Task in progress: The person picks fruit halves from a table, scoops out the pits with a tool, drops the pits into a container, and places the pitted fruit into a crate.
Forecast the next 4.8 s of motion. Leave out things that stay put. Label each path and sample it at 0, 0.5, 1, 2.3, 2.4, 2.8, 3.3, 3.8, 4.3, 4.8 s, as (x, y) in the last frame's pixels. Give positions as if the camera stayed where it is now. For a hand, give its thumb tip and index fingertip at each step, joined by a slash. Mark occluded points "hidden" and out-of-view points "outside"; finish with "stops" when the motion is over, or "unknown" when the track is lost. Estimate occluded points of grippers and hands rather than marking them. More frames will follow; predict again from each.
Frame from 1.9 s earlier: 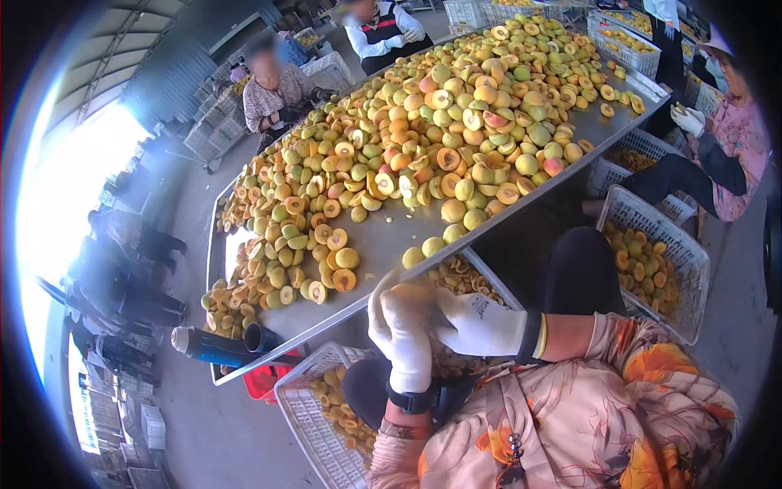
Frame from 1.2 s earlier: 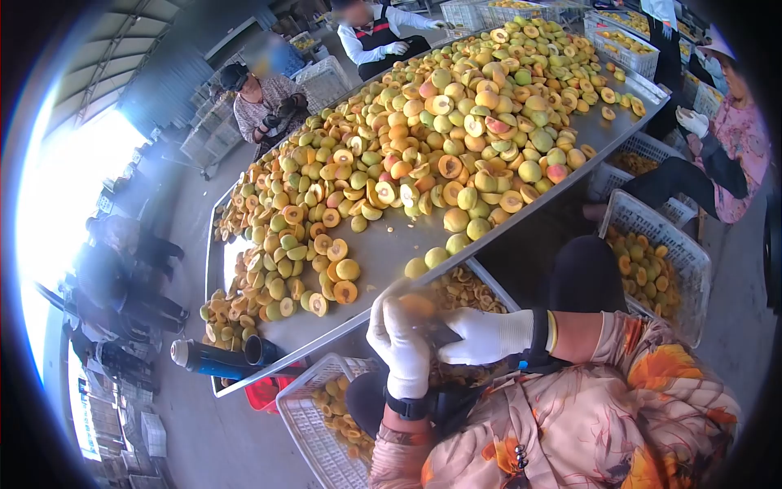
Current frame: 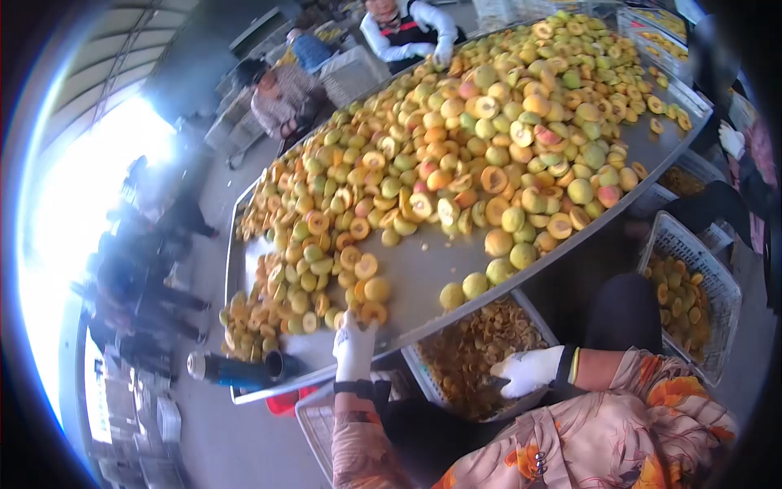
metal pitting tool: (495, 381) (491, 362) (459, 395) (497, 363) (496, 367) (485, 357) (483, 383) (483, 397) (482, 412) (493, 410)
orange peach half: (373, 314) (366, 316) (418, 369) hidden hidden hidden hidden hidden hidden hidden
yellow peach half: (378, 290) (378, 290) (378, 290) (378, 290) (378, 290) (378, 287) (460, 367) (468, 395) (461, 385) (474, 385)
left hand: (373, 323)/(355, 316) (369, 315)/(370, 310) (393, 363)/(410, 344) (350, 361)/(335, 352) (369, 324)/(348, 306) (389, 291)/(371, 273) (450, 397)/(448, 336) (446, 400)/(459, 371) (429, 381)/(458, 362) (450, 376)/(482, 363)
right hand: (506, 391)/(500, 381) (499, 376)/(497, 364) (471, 409)/(466, 387) (508, 372)/(508, 362) (505, 373)/(505, 363) (495, 368)/(496, 358) (484, 399)/(474, 370) (485, 422)/(484, 395) (481, 435)/(476, 427) (509, 435)/(509, 432)

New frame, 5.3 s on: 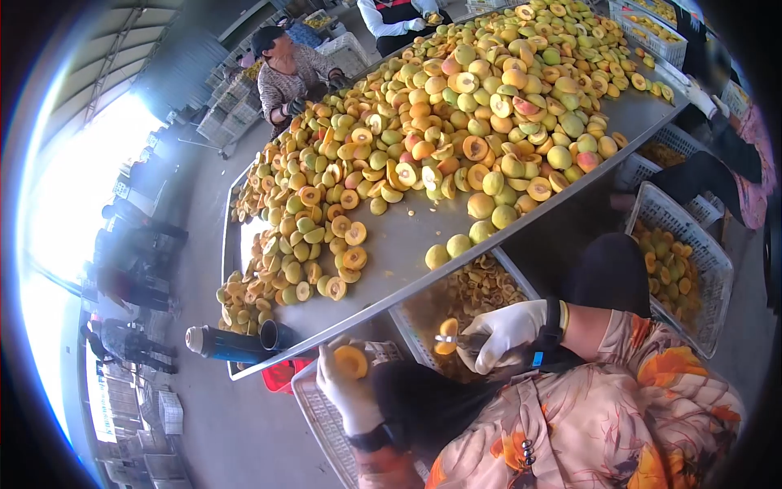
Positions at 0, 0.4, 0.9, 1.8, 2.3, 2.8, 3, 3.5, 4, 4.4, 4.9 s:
metal pitting tool: (467, 342) (484, 326) (479, 312) (460, 346) (476, 342) (444, 339) (443, 341) (447, 348) (482, 306) (492, 305) (443, 333)
orange peach half: (354, 258) (354, 258) (364, 250) (435, 325) (451, 316) (422, 313) (417, 318) (335, 382) hidden hidden hidden
yellow-green peach half: (349, 274) (349, 274) (349, 274) (349, 274) (349, 274) (349, 274) (349, 274) (349, 274) (349, 274) (353, 264) (405, 316)
left hand: (327, 346)/(346, 339) (344, 277)/(328, 274) (371, 254)/(357, 244) (403, 321)/(419, 300) (415, 300)/(450, 284) (397, 310)/(417, 293) (383, 308)/(410, 293) (323, 367)/(328, 363) (351, 273)/(337, 277) (356, 270)/(346, 268) (395, 313)/(404, 288)
right hand: (488, 362)/(486, 360) (496, 333)/(497, 325) (487, 322)/(486, 312) (461, 365)/(449, 333) (492, 373)/(496, 372) (467, 358)/(473, 358) (463, 361)/(471, 361) (473, 368)/(475, 365) (487, 324)/(481, 315) (500, 323)/(494, 315) (450, 346)/(441, 323)

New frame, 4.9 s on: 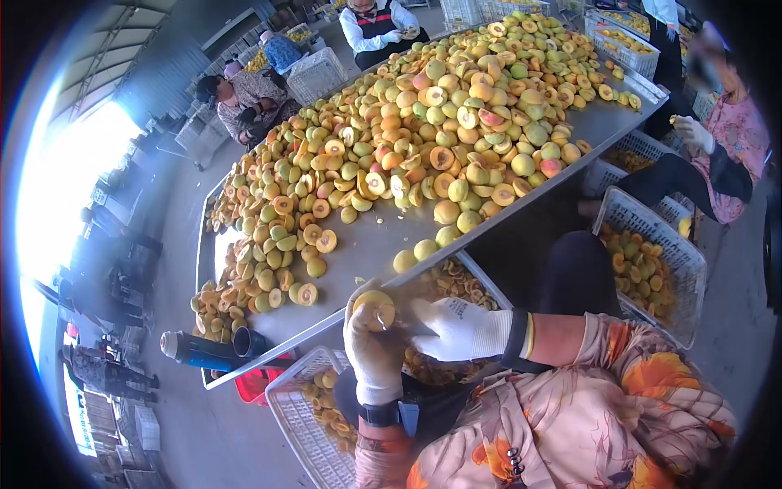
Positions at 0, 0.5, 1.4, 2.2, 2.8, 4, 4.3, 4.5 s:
metal pitting tool: (411, 328) (417, 352) (416, 349) (429, 321) (389, 323) (405, 354) (401, 348) (405, 344)
yellow-green peach half: (373, 309) (391, 335) (395, 329) hidden hidden hidden hidden hidden
orange peach half: (307, 295) (307, 295) (307, 295) (306, 291) (335, 307) (377, 335) (375, 325) (377, 322)
left hand: (362, 306)/(372, 284) (363, 330)/(377, 310) (362, 320)/(396, 306) (311, 295)/(297, 297) (337, 311)/(336, 291) (341, 332)/(362, 312) (338, 322)/(356, 301) (343, 323)/(359, 301)
right hand: (417, 340)/(408, 318) (417, 369)/(406, 341) (438, 376)/(444, 372) (447, 329)/(445, 321) (397, 338)/(397, 321) (408, 372)/(391, 354) (413, 370)/(384, 348) (410, 364)/(377, 340)

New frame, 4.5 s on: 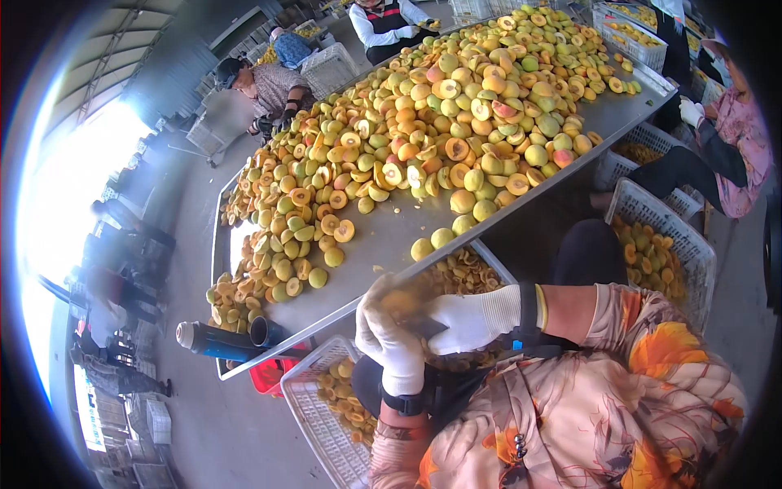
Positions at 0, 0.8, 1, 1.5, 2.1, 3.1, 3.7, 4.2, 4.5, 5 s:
metal pitting tool: (425, 326) (428, 322) (433, 321) (434, 328) (455, 318) (497, 293) (440, 313) (430, 315) (421, 340) (424, 337)
yellow peach half: (343, 230) (343, 230) (343, 230) (343, 230) (343, 230) (342, 246) (356, 331) (385, 333) (387, 332) (391, 330)
left hand: (366, 303)/(380, 283) (374, 288)/(397, 277) (388, 289)/(405, 278) (376, 290)/(414, 279) (318, 327)/(304, 320) (346, 240)/(341, 231) (354, 324)/(350, 300) (360, 325)/(372, 303) (359, 331)/(377, 309) (360, 323)/(380, 307)
right hand: (429, 346)/(397, 322) (440, 346)/(432, 343) (445, 347)/(440, 345) (454, 358)/(463, 354) (466, 323)/(468, 313) (522, 299)/(508, 289) (453, 332)/(449, 311) (436, 334)/(438, 309) (421, 356)/(425, 336) (427, 361)/(419, 348)

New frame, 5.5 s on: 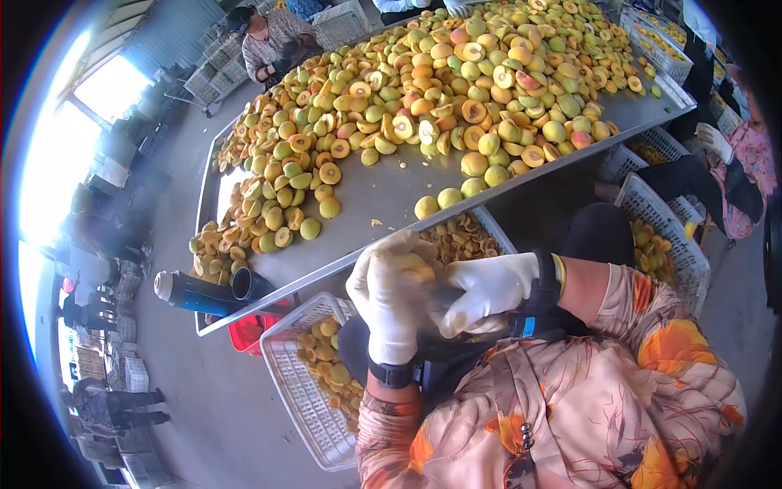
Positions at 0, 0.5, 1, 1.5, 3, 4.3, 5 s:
metal pitting tool: (442, 295) (444, 283) (463, 280) (460, 278) (453, 301) hidden (437, 238)
yellow-green peach half: (330, 207) (330, 207) (330, 207) (337, 206) (430, 271) hidden hidden
orange peach half: (324, 192) (324, 192) (324, 192) (324, 192) (324, 192) (323, 191) (413, 221)
left hand: (380, 252)/(408, 241) (376, 234)/(412, 225) (312, 279)/(299, 271) (333, 209)/(323, 198) (395, 258)/(411, 239) (332, 191)/(314, 188) (396, 220)/(403, 188)
right hand: (448, 332)/(445, 325) (459, 316)/(459, 315) (471, 288)/(470, 277) (469, 283)/(469, 278) (453, 320)/(435, 291) (479, 287)/(479, 285) (446, 256)/(441, 228)

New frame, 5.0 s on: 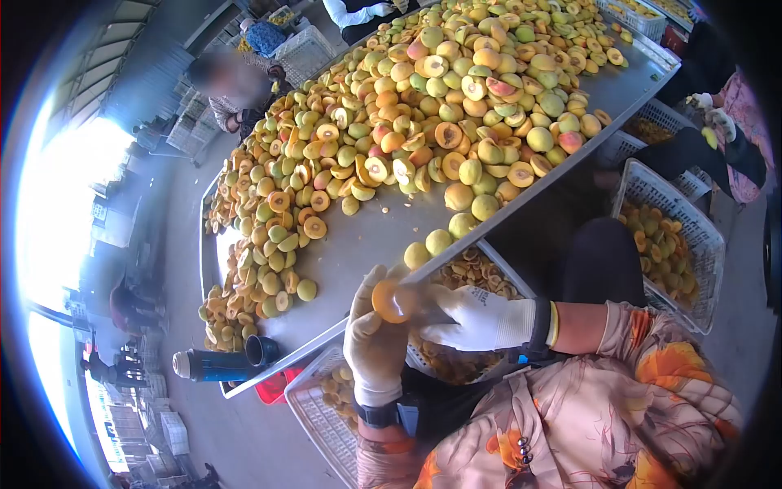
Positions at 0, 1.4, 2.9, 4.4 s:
metal pitting tool: (420, 314) (466, 338) (423, 371) (460, 368)
yellow peach half: (315, 227) (315, 227) (391, 360) (432, 350)
left hand: (370, 316)/(375, 270) (320, 366)/(309, 361) (352, 365)/(373, 327) (410, 341)/(418, 315)
right hand: (432, 332)/(424, 302) (485, 348)/(476, 336) (437, 386)/(435, 365) (471, 403)/(478, 394)

